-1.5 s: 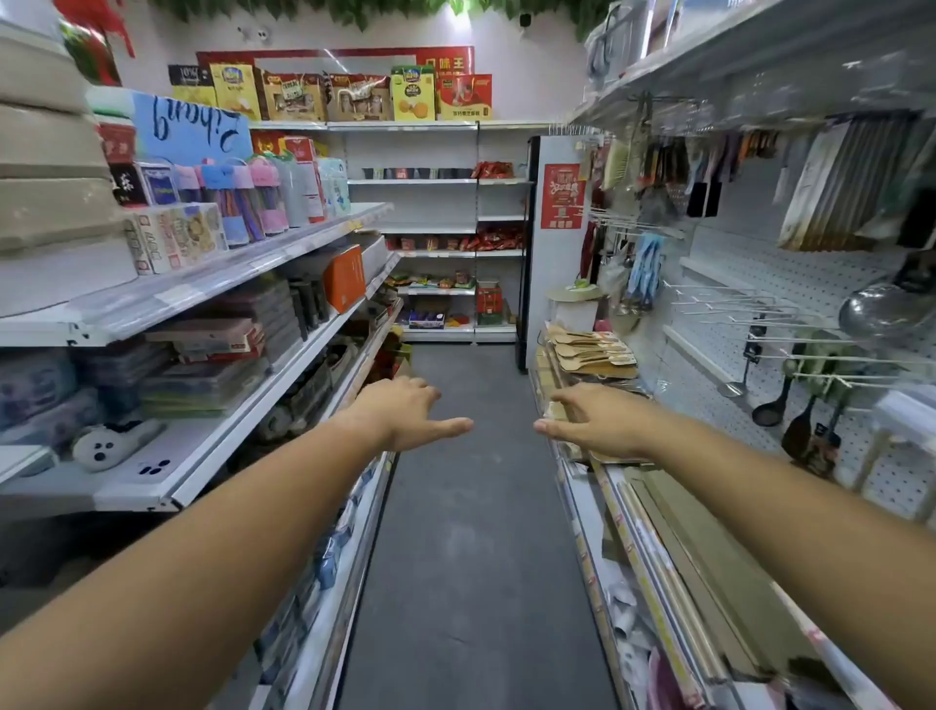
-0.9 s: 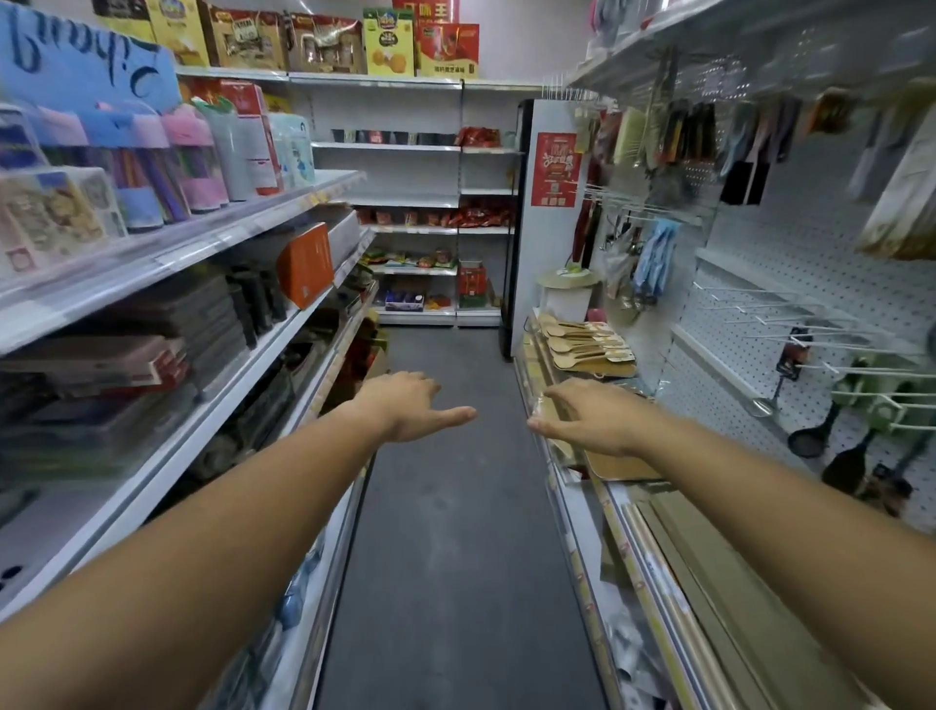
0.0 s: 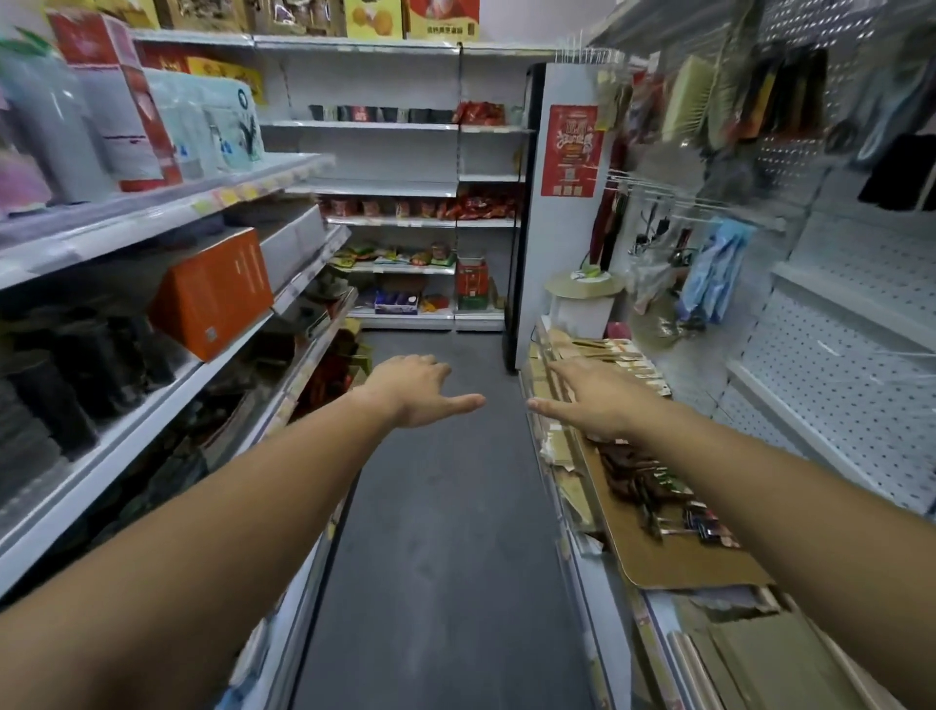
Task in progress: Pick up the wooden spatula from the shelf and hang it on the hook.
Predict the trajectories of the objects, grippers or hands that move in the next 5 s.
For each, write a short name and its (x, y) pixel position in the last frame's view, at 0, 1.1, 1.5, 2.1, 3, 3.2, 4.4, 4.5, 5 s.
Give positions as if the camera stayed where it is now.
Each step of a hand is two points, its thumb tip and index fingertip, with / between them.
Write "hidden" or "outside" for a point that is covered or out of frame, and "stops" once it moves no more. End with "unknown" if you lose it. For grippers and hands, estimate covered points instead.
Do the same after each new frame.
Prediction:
wooden spatula with white card label: hidden hidden hidden hidden (576, 317) (576, 317) (611, 391) (611, 390) (599, 373)
wooden spatula with white card label: hidden hidden hidden hidden (572, 304) (572, 304) (595, 352) (595, 350) (587, 339)
left hand: (486, 402)/(445, 369) (473, 262)/(456, 250) (465, 247)/(455, 241) (505, 240)/(498, 238) (555, 261)/(561, 267) (567, 283)/(575, 287) (595, 353)/(595, 354) (595, 350)/(594, 353) (583, 338)/(587, 340)
right hand: (528, 402)/(550, 360) (496, 262)/(511, 253) (488, 249)/(503, 244) (518, 236)/(537, 239) (566, 269)/(588, 274) (576, 290)/(599, 299) (603, 387)/(606, 388) (602, 384)/(607, 389) (589, 364)/(594, 373)

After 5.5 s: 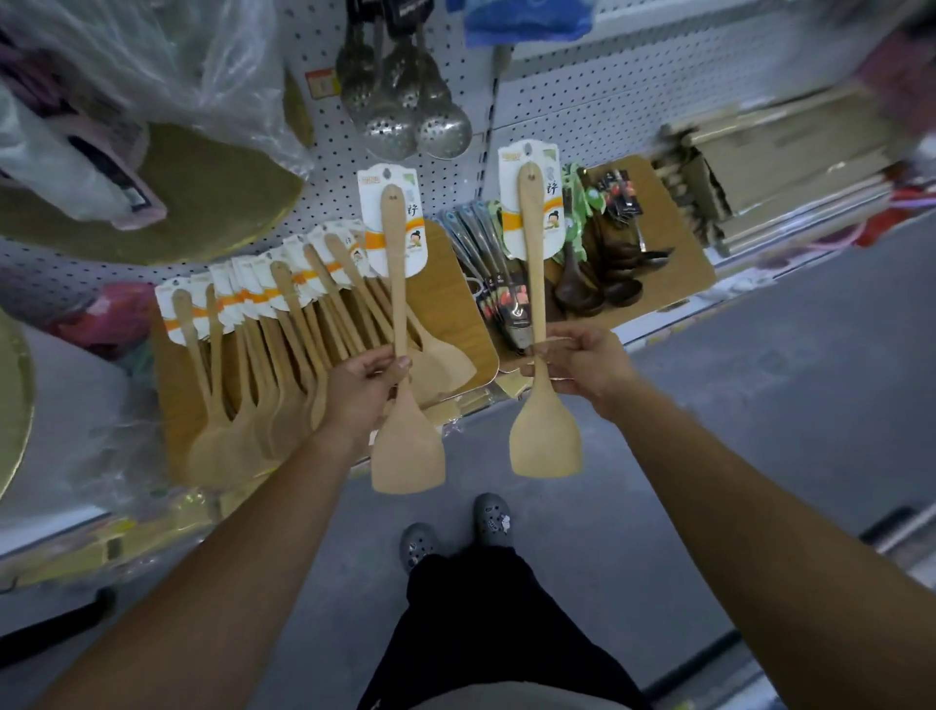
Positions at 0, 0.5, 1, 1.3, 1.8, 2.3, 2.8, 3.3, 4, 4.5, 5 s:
wooden spatula with white card label: (538, 322) (712, 354) outside outside outside outside outside outside outside outside outside
wooden spatula with white card label: (401, 340) (552, 331) (826, 336) (915, 289) outside outside outside outside outside outside outside
left hand: (407, 361)/(401, 347) (556, 365)/(553, 340) (827, 384)/(823, 353) (914, 333)/(907, 303) outside outside outside outside outside outside outside
right hand: (540, 352)/(537, 340) (708, 388)/(704, 370) outside outside outside outside outside outside outside outside outside

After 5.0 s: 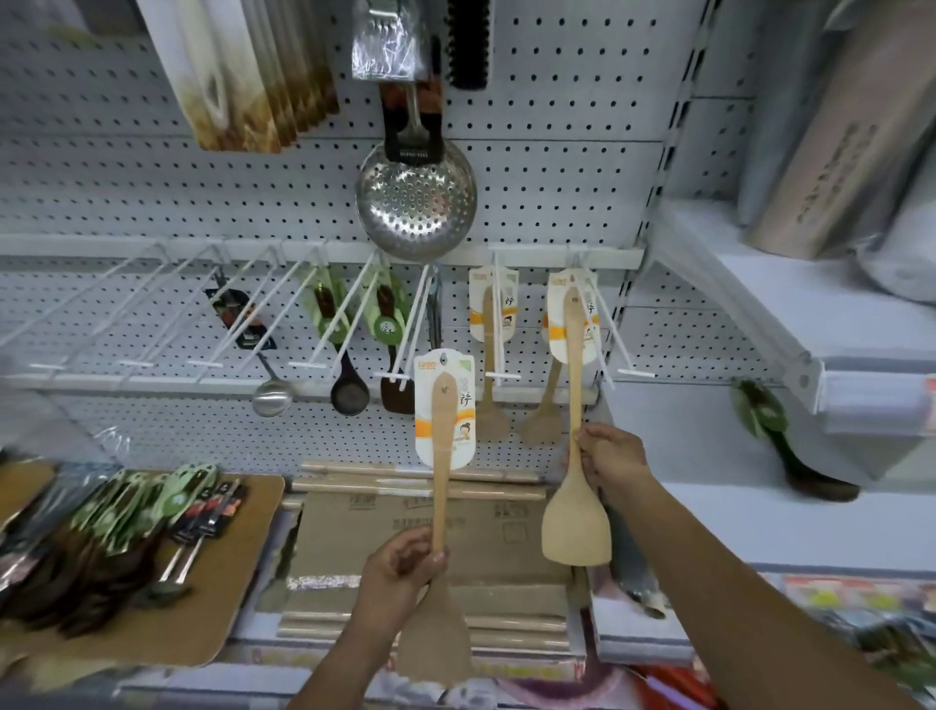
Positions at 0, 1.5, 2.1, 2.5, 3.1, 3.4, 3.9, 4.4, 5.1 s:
wooden spatula with white card label: (575, 427) (558, 353) (558, 353) (558, 353) (558, 353) (558, 353) (558, 353) (558, 353) hidden
wooden spatula with white card label: (439, 527) (492, 554) (493, 562) (489, 536) (486, 471) (486, 420) (492, 393) (490, 380) hidden
left hand: (441, 562)/(439, 538) (492, 586)/(488, 571) (494, 603)/(490, 586) (491, 572)/(487, 554) (487, 502)/(482, 488) (490, 447)/(484, 438) (484, 434)/(487, 422) (411, 432)/(400, 425) outside
right hand: (581, 440)/(575, 438) (512, 447)/(509, 428) (508, 465)/(506, 442) (506, 435)/(504, 414) (501, 378)/(505, 372) (500, 330)/(502, 344) (501, 318)/(505, 340) (499, 384)/(511, 382) (59, 658)/(101, 588)

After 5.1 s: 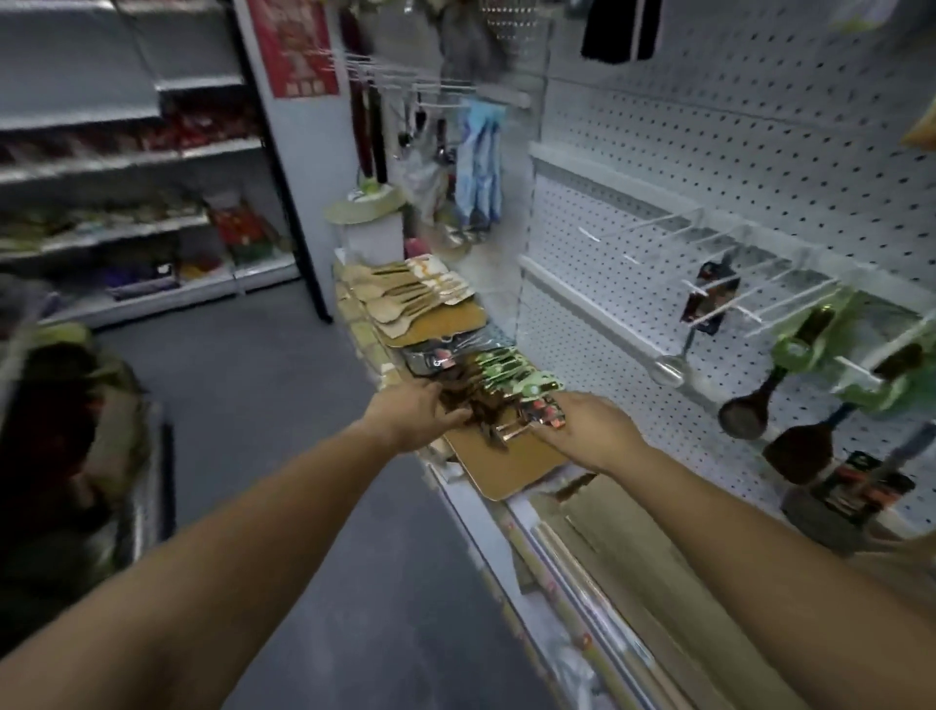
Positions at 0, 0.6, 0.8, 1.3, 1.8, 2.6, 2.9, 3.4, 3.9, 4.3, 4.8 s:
wooden spatula with white card label: hidden (412, 301) (412, 301) (412, 301) (412, 301) (412, 301) (412, 301) (418, 303) (392, 291) (384, 316) (351, 406)
wooden spatula with white card label: hidden hidden hidden hidden hidden (394, 275) (394, 275) (392, 276) (377, 267) (380, 284) (382, 351)
left hand: (470, 410)/(438, 393) (317, 321)/(300, 309) (315, 295)/(300, 284) (314, 235)/(303, 227) (340, 221)/(338, 216) (383, 280)/(389, 277) (390, 283)/(389, 282) (392, 280)/(395, 280) (377, 276)/(383, 273) (369, 298)/(378, 295) (366, 363)/(381, 361)
right hand: (527, 424)/(549, 406) (357, 321)/(380, 306) (347, 297)/(367, 284) (338, 238)/(357, 230) (356, 222)/(378, 219) (402, 297)/(420, 301) (405, 297)/(413, 304) (413, 301)/(420, 307) (385, 292)/(391, 292) (373, 316)/(381, 318) (335, 406)/(340, 406)

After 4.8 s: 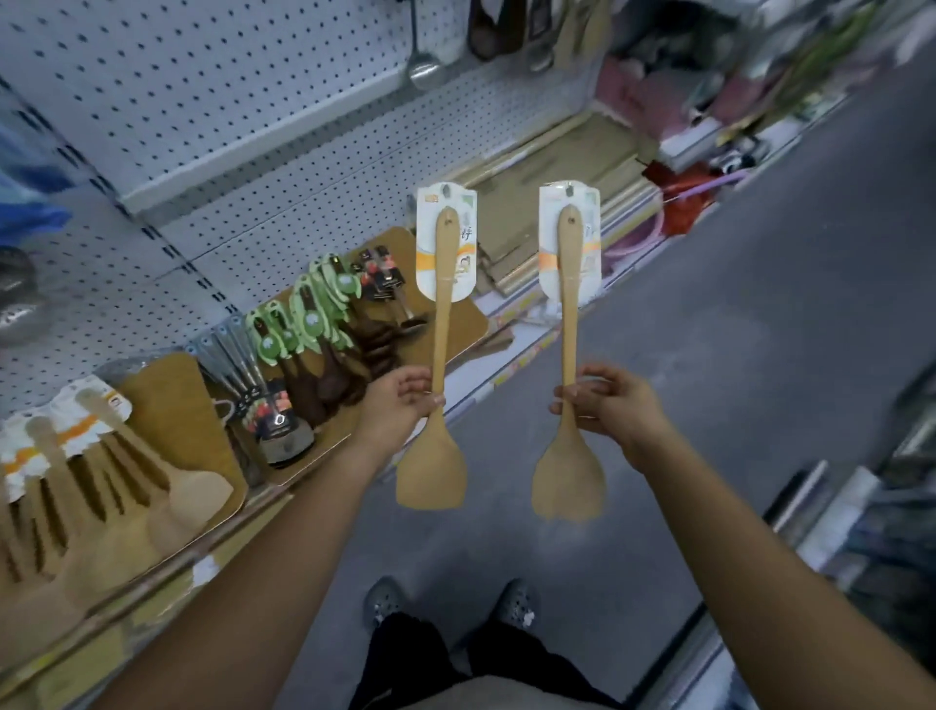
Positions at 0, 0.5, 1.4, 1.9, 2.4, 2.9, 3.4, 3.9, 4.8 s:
wooden spatula with white card label: (569, 363) (747, 277) (849, 119) (857, 45) outside outside outside outside outside
wooden spatula with white card label: (439, 360) (617, 249) (724, 113) (746, 64) (693, 40) (689, 34) (699, 14) (680, 27) (707, 5)
left hand: (443, 402)/(435, 378) (608, 290)/(607, 265) (717, 149)/(714, 128) (744, 97)/(735, 81) (698, 75)/(691, 56) (693, 70)/(689, 48) (708, 47)/(698, 30) (693, 54)/(679, 45) (697, 53)/(690, 47)
right hand: (566, 394)/(572, 379) (728, 305)/(738, 296) (836, 142)/(834, 141) (847, 69)/(841, 67) outside (763, 9)/(755, 2) (748, 13)/(744, 1) outside outside

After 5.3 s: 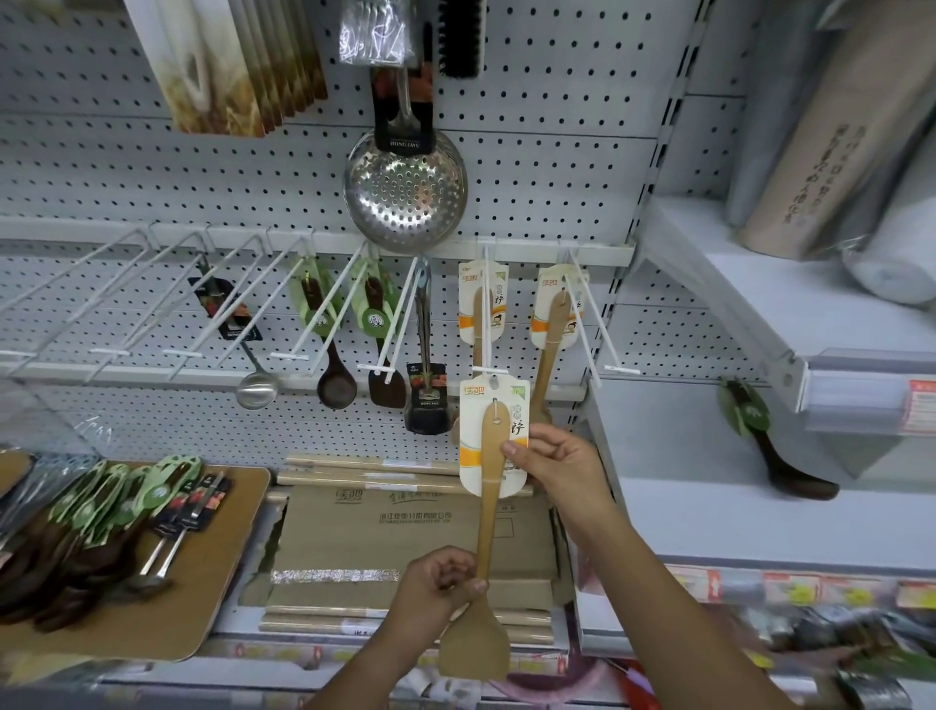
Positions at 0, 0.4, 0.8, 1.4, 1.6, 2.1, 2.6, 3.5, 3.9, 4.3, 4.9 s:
wooden spatula with white card label: (484, 539) (478, 549) (478, 533) (468, 492) (472, 453) (474, 406) (470, 366) hidden hidden hidden hidden
left hand: (485, 589)/(479, 576) (480, 600)/(472, 587) (476, 583)/(469, 570) (464, 528)/(463, 522) (470, 486)/(472, 478) (470, 433)/(475, 426) (432, 436)/(431, 431) outside outside outside outside
right hand: (506, 452)/(505, 432) (505, 469)/(503, 445) (502, 448)/(502, 426) (491, 401)/(493, 387) (492, 370)/(497, 355) (489, 326)/(490, 323) (518, 387)/(530, 382) outside/(5, 612) outside outside outside

